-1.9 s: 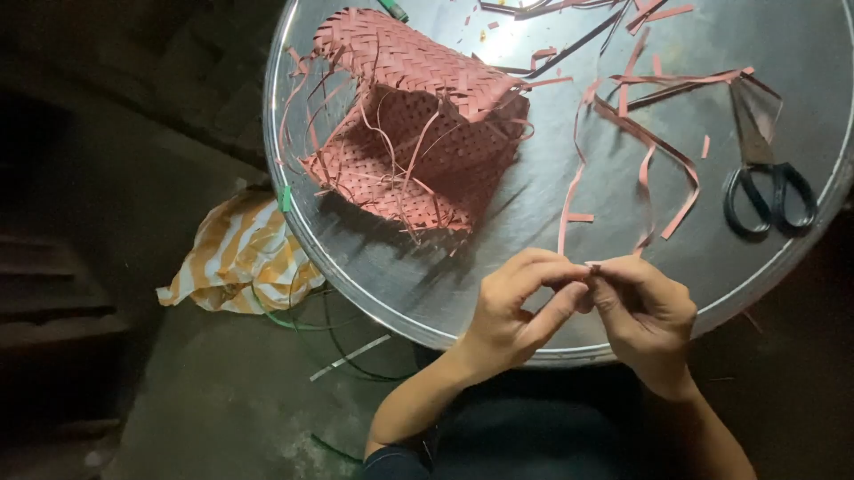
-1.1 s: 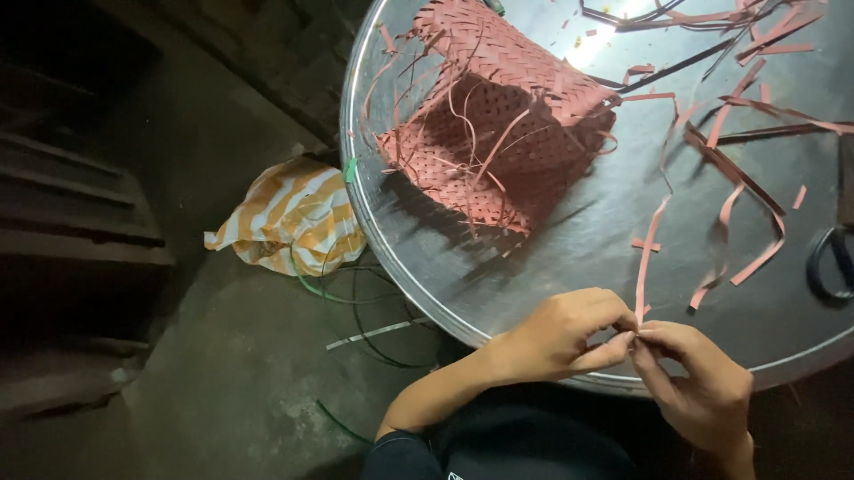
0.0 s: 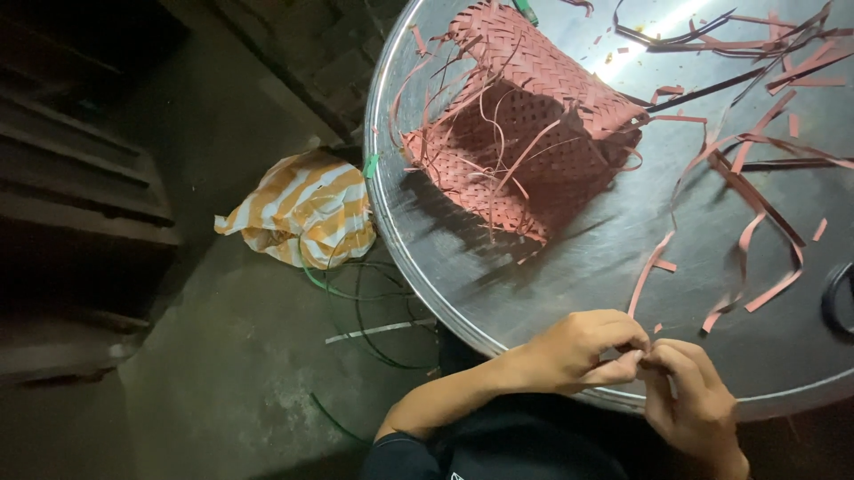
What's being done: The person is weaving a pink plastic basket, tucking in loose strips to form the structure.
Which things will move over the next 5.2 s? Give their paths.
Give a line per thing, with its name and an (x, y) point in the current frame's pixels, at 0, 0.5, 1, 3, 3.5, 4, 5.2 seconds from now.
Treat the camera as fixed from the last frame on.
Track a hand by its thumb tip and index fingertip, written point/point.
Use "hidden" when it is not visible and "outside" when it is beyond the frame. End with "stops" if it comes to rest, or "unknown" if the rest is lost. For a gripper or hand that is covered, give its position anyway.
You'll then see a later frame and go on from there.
pink woven basket: (520, 123) (520, 123) (520, 123) (520, 123) (520, 123) (520, 123) (541, 134)
long thin pink plastic strip: (670, 233) (665, 209) (654, 217) (496, 416) (208, 422) (491, 301) (533, 318)
left hand: (635, 357)/(641, 357) (614, 273)/(616, 278) (664, 356)/(671, 299) (212, 373)/(225, 381) (110, 464)/(134, 454) (509, 355)/(517, 343) (475, 209)/(473, 209)
right hand: (653, 361)/(651, 355) (636, 383)/(633, 385) (707, 443)/(703, 448) (223, 368)/(213, 382) unknown

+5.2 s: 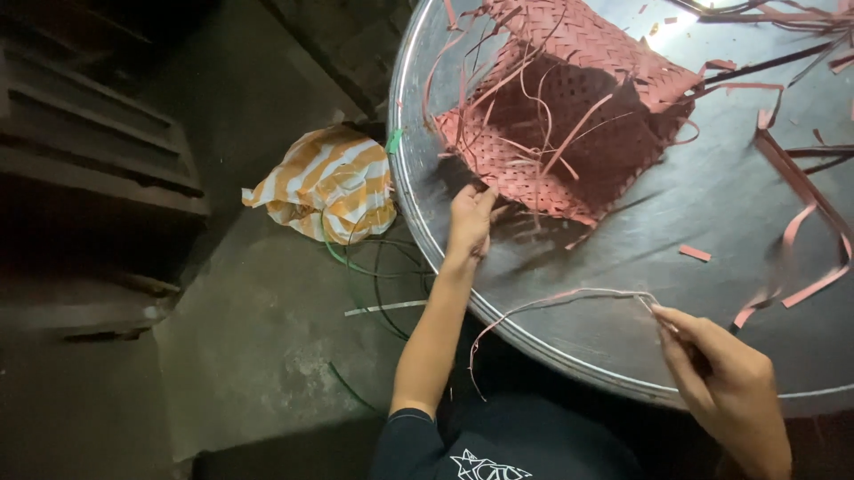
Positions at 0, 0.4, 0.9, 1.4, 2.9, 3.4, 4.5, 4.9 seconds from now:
pink woven basket: (567, 109) (599, 132) (615, 162) (623, 170) (646, 181) (638, 177) (643, 187) (644, 187)
long thin pink plastic strip: (547, 299) (563, 290) (493, 309) (486, 297) (501, 308) (514, 328) (498, 334) (537, 335)
left hand: (493, 187)/(492, 187) (547, 227)/(541, 224) (591, 268)/(578, 256) (599, 276)/(596, 267) (648, 289)/(649, 293) (645, 303)/(638, 315) (648, 288)/(646, 286) (647, 293)/(648, 289)
right hand: (665, 340)/(659, 320) (644, 324)/(639, 306) (609, 295)/(608, 291) (610, 283)/(615, 289) (656, 282)/(655, 276) (649, 303)/(644, 285) (659, 303)/(653, 300) (647, 297)/(658, 296)

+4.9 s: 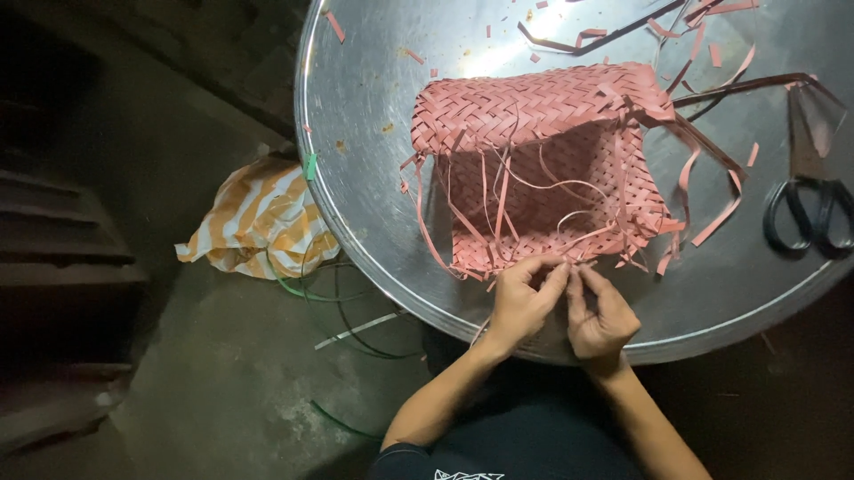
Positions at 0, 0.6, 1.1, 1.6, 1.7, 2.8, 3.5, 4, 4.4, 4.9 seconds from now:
pink woven basket: (540, 168) (539, 169) (538, 171) (537, 165) (541, 167) (535, 148) stops
long thin pink plastic strip: (480, 331) (464, 324) (549, 311) (553, 354) (553, 355) (669, 349) (655, 335) (626, 304) (618, 281) (642, 262)
left hand: (568, 266)/(569, 261) (566, 273)/(571, 260) (561, 277)/(559, 272) (541, 269)/(536, 277) (539, 267)/(534, 276) (525, 252)/(534, 244) (523, 220)/(528, 202) (583, 154)/(596, 144) (536, 181)/(516, 166) (536, 203)/(512, 178)
right hand: (570, 269)/(578, 267) (573, 272)/(574, 267) (580, 277)/(574, 269) (583, 285)/(586, 294) (586, 286)/(590, 295) (791, 406)/(808, 412) unknown

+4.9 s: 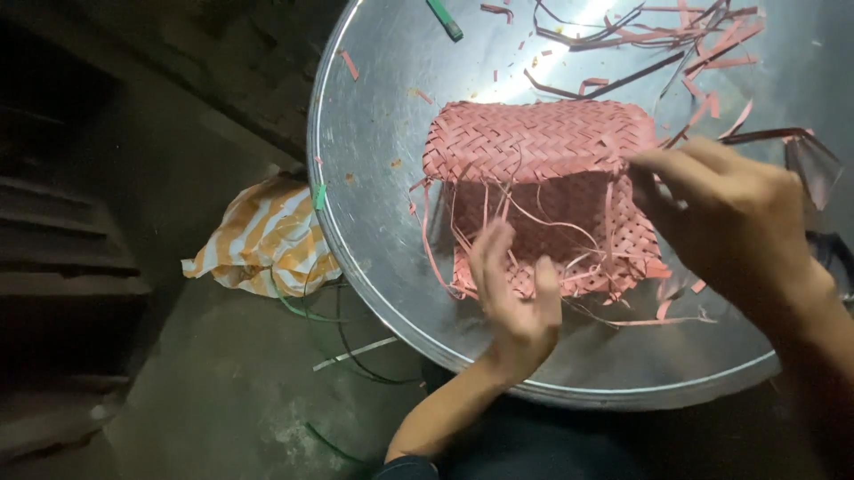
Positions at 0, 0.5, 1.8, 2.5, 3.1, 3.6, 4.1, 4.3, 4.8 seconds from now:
long thin pink plastic strip: (640, 321) (629, 319) (628, 329) (635, 336) (633, 338) (633, 339) (630, 349) (626, 353) (626, 358)
left hand: (539, 258)/(517, 232) (527, 253)/(532, 238) (547, 236)/(546, 221) (550, 189)/(541, 195) (545, 188)/(550, 186) (550, 192)/(560, 190) (544, 192)/(558, 189) (544, 196)/(556, 191) (543, 196)/(548, 188)
right hand: (633, 169)/(630, 175) (634, 246)/(649, 214) (587, 143)/(600, 163) (574, 162)/(586, 175) (555, 180)/(568, 180) (561, 186)/(573, 187) (564, 198)/(575, 187) (564, 203)/(575, 188) (556, 190)/(566, 191)

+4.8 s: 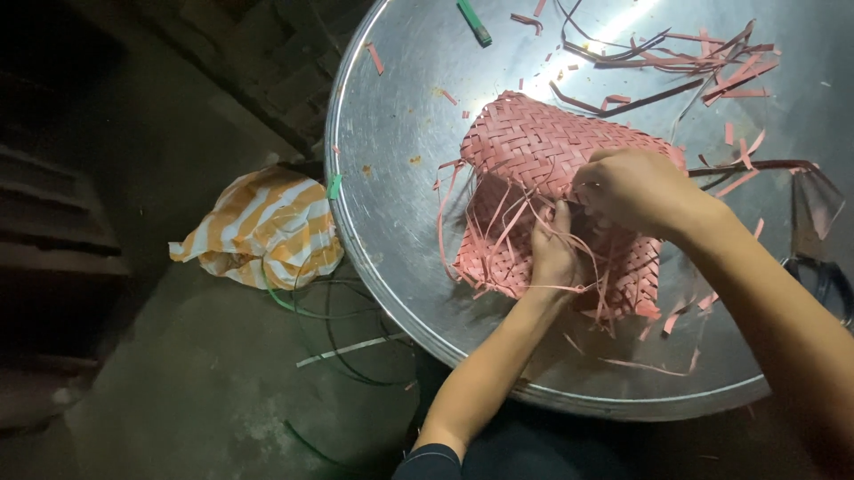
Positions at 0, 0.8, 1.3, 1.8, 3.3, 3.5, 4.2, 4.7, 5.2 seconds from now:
long thin pink plastic strip: (640, 365) (642, 362) (646, 362) (639, 369) (649, 359) (646, 351) (648, 341) (643, 352) (633, 343)
left hand: (570, 201)/(574, 193) (560, 197)/(566, 206) (570, 191)/(573, 204) (575, 196)/(577, 212) (580, 216)/(576, 225) (593, 234)/(588, 237) (546, 326)/(561, 308) (602, 172)/(600, 183) (592, 179)/(602, 170)
right hand: (582, 196)/(590, 198) (603, 189)/(618, 195) (596, 198)/(592, 199) (594, 209)/(594, 202) (612, 192)/(608, 188) (596, 193)/(599, 174) (617, 208)/(603, 194) (628, 187)/(640, 192) (629, 155)/(646, 137)

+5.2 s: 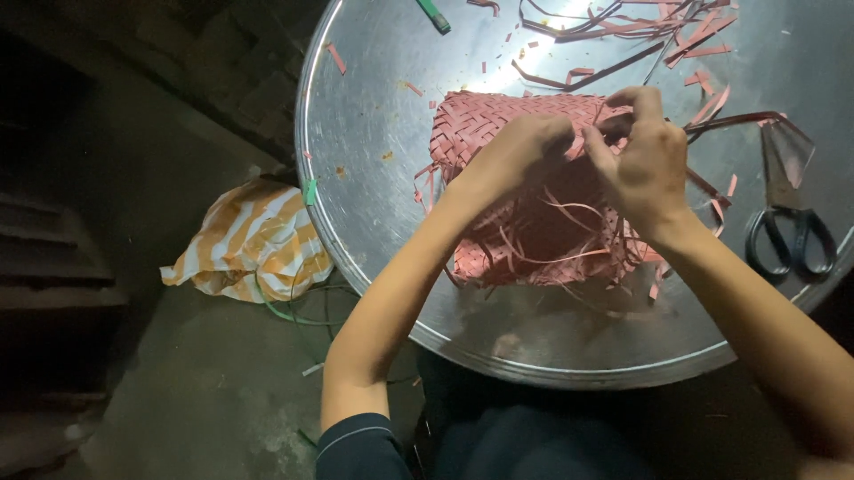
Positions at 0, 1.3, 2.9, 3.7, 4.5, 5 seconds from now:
pink woven basket: (547, 189) (545, 191) (523, 172) (570, 169) (560, 124) (500, 133)
long thin pink plastic strip: (617, 315) (643, 309) (612, 304) (612, 304) hidden hidden
left hand: (555, 157)/(564, 147) (561, 153)/(557, 141) (405, 195)/(403, 173) (532, 212)/(568, 204) (619, 19)/(595, 35) (509, 138)/(518, 106)
right hand: (584, 129)/(598, 110) (581, 147)/(589, 142) (823, 361)/(832, 334) (769, 372)/(786, 345) (755, 365)/(768, 342) (716, 357)/(730, 331)

